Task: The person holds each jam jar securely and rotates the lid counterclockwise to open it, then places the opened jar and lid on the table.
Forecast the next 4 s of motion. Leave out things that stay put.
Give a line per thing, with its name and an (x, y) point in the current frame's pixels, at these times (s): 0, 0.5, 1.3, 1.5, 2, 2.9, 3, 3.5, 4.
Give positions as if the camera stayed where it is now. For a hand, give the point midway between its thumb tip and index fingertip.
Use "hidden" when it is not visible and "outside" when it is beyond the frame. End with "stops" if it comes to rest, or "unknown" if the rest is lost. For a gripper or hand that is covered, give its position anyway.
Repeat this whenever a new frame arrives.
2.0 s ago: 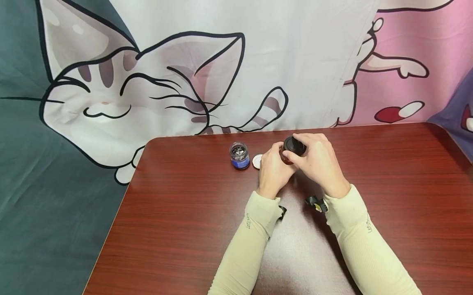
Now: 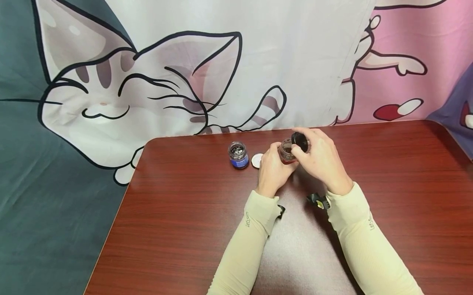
black jar lid with white lining: (300, 142) (303, 140) (305, 143) (306, 144) (307, 147) (305, 155) stops
right hand: (296, 137) (298, 135) (303, 139) (304, 140) (306, 144) (305, 152) (305, 152) (306, 154) (307, 157)

